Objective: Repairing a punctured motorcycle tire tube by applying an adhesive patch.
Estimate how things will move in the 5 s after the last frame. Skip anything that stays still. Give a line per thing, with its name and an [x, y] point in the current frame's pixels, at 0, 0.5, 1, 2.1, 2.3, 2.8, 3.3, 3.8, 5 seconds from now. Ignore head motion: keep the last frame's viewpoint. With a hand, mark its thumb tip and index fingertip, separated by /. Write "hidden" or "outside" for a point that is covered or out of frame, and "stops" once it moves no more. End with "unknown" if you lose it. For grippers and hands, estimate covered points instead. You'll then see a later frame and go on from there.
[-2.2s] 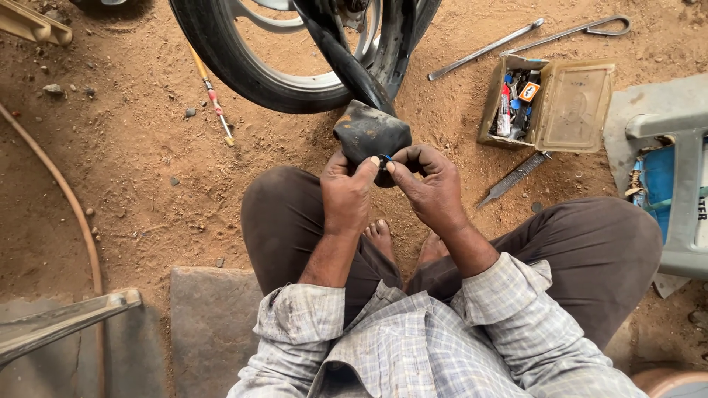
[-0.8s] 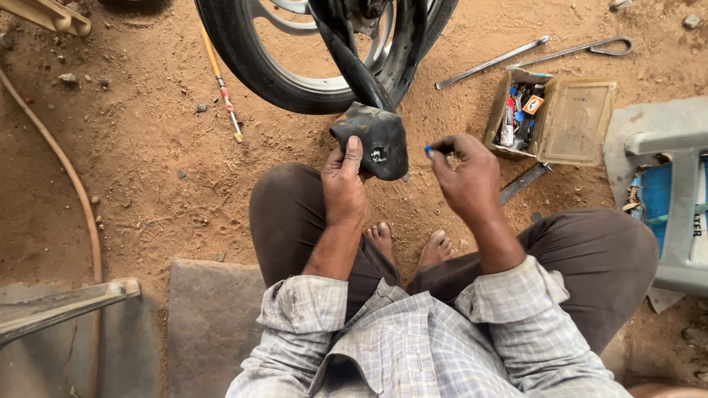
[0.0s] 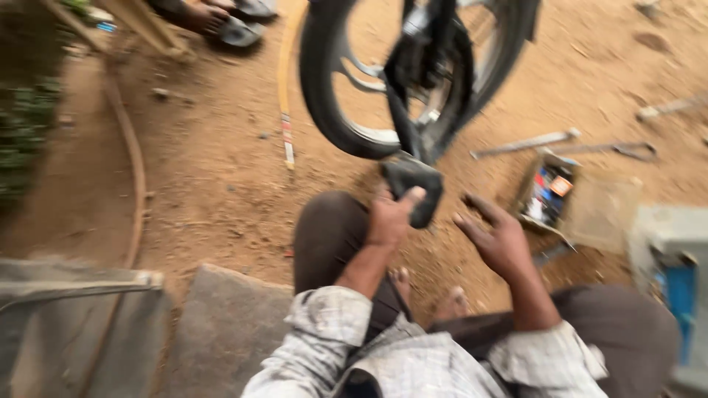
black rubber inner tube: [414, 177] [436, 180] [449, 136] [457, 102] [452, 100] [445, 141] [443, 169] [443, 140] [441, 125]
left hand: [419, 188]/[410, 174] [447, 200]/[442, 182] [449, 138]/[447, 120] [455, 107]/[454, 95] [451, 109]/[449, 96] [421, 132]/[433, 137] [414, 164]/[431, 162] [444, 153]/[445, 137] [427, 99]/[430, 100]
right hand: [455, 217]/[466, 192] [456, 197]/[449, 183] [618, 191]/[612, 176] [629, 289]/[637, 289] [622, 299]/[632, 298] [504, 158]/[500, 151] [457, 155]/[457, 150] [451, 155]/[451, 146] [459, 99]/[446, 110]

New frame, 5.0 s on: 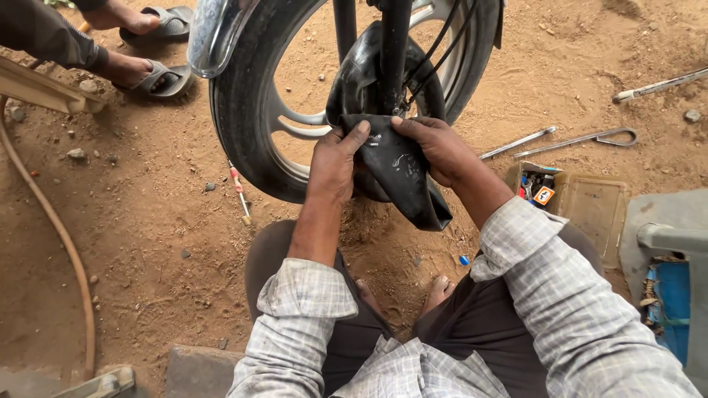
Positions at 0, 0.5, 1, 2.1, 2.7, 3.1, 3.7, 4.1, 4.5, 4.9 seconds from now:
black rubber inner tube: [385, 149] [378, 161] [388, 123] [371, 48] [368, 45] [398, 54] [390, 57] [381, 53] [384, 42] [378, 48]
straight steel tire lever: [511, 145] [511, 145] [511, 145] [511, 145] [511, 145] [511, 145] [511, 145] [500, 155] [512, 147] [609, 152]
left hand: [363, 123]/[368, 122] [345, 138]/[357, 135] [379, 135]/[388, 124] [405, 71]/[383, 50] [412, 69]/[382, 46] [410, 71]/[377, 52] [405, 74]/[370, 58] stops
right hand: [399, 119]/[389, 129] [394, 135]/[385, 141] [401, 140]/[389, 130] [399, 48]/[425, 26] [404, 53]/[416, 20] unknown

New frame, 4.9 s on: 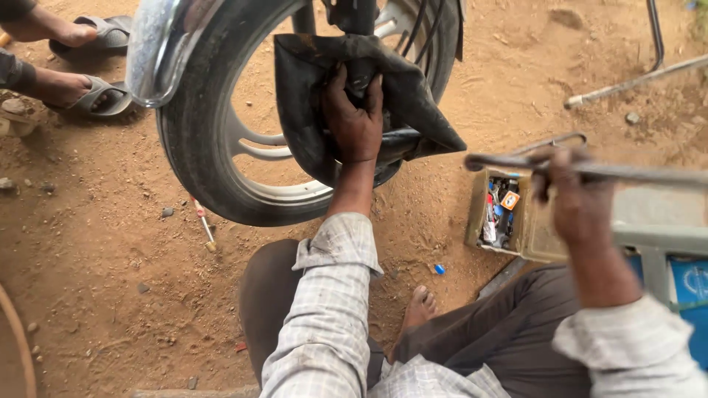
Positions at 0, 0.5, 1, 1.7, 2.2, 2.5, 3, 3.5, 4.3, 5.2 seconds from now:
black rubber inner tube: [354, 55] [356, 57] [356, 49] [360, 48] [365, 49] [368, 44] [360, 50] [359, 55] stops
straight steel tire lever: [592, 169] [435, 191] [389, 173] [369, 172] [360, 177] [369, 162] [377, 171] [403, 172] [422, 160] [430, 143]
left hand: [383, 79]/[346, 65] [389, 82]/[351, 68] [392, 78]/[357, 65] [395, 80]/[357, 62] [389, 102]/[355, 86] [385, 108]/[351, 92] [393, 79]/[355, 60] [389, 78]/[355, 67] [385, 79]/[346, 68] [381, 83]/[347, 68]
right hand: [561, 154]/[543, 166] [412, 153]/[411, 136] [373, 142]/[377, 125] [360, 144]/[357, 126] [346, 141]/[347, 121] [353, 138]/[356, 116] [355, 133]/[356, 119] [370, 143]/[369, 126] [405, 127]/[395, 113] [417, 126]/[404, 107]

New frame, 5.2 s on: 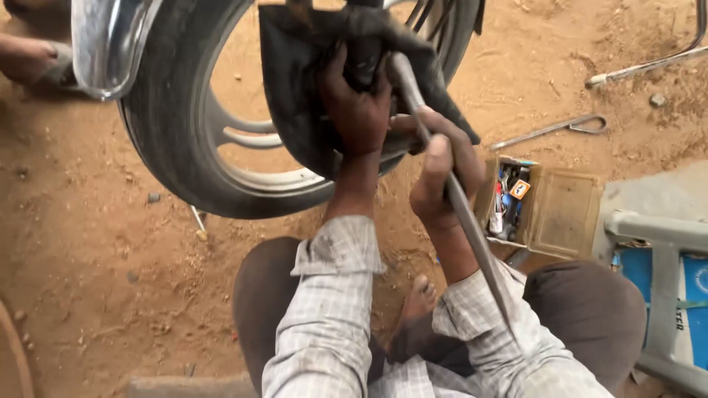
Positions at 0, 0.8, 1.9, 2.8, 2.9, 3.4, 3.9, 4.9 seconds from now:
black rubber inner tube: [354, 31] [352, 32] [356, 29] [357, 40] [357, 36] [365, 30] [370, 36] [360, 36]
straight steel tire lever: [458, 201] [413, 216] [379, 218] [380, 230] [376, 228] [376, 222] [388, 226] [422, 218]
left hand: [386, 68]/[345, 49] [391, 64]/[351, 53] [385, 65]/[350, 38] [372, 101]/[374, 69] [374, 104]/[379, 73] [354, 138]/[379, 130] [363, 117]/[377, 76] [394, 67]/[353, 57]
right hand: [431, 138]/[415, 111] [390, 137]/[386, 109] [357, 135]/[350, 104] [351, 143]/[347, 116] [355, 140]/[352, 112] [346, 141]/[346, 113] [347, 146]/[349, 120] [386, 140]/[378, 113]

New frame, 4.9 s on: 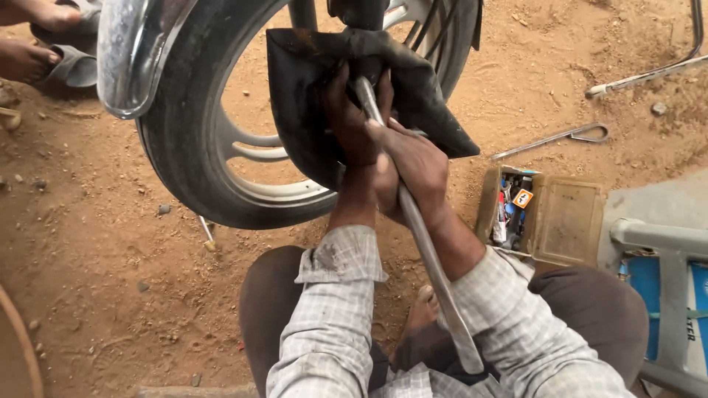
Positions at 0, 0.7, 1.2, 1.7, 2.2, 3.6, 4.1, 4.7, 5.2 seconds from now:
black rubber inner tube: [354, 49] [346, 37] [349, 44] [348, 50] [345, 51] [351, 47] [351, 44] [370, 47] [366, 41]
straight steel tire lever: [417, 224] [435, 195] [440, 205] [426, 226] [412, 229] [429, 237] [407, 247] [395, 240] [388, 241]
left hand: [388, 77]/[348, 69] [376, 81]/[340, 60] [384, 85]/[342, 63] [386, 73]/[343, 67] [380, 76]/[337, 68] [384, 76]/[345, 68] [391, 81]/[354, 63] [385, 130]/[374, 99] [350, 130]/[384, 114]
right hand: [379, 149]/[371, 124] [407, 139]/[396, 105] [418, 138]/[403, 105] [396, 144]/[383, 116] [377, 154]/[369, 126] [392, 155]/[381, 135] [371, 150]/[357, 133] [363, 156]/[356, 124] [358, 147]/[354, 119]

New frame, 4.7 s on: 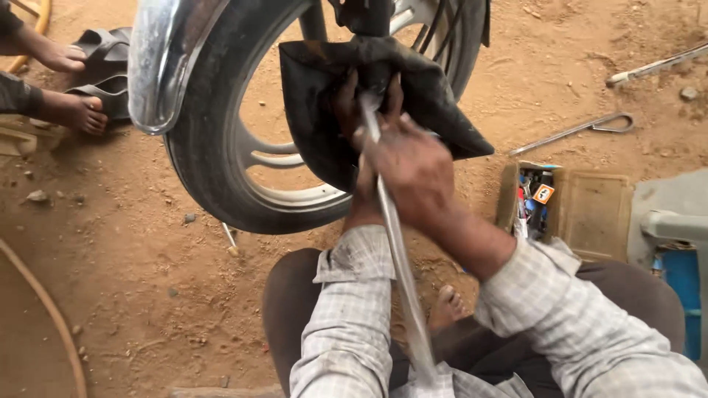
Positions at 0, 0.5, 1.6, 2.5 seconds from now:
black rubber inner tube: [367, 55] [364, 50] [360, 47] [348, 60]
straight steel tire lever: [396, 238] [389, 239] [414, 205] [459, 205]
left hand: [386, 134]/[374, 105] [352, 135]/[384, 119] [376, 100]/[355, 85] [374, 89]/[341, 73]
right hand: [362, 159]/[354, 128] [356, 150]/[352, 124] [383, 139]/[370, 117] [418, 134]/[400, 111]

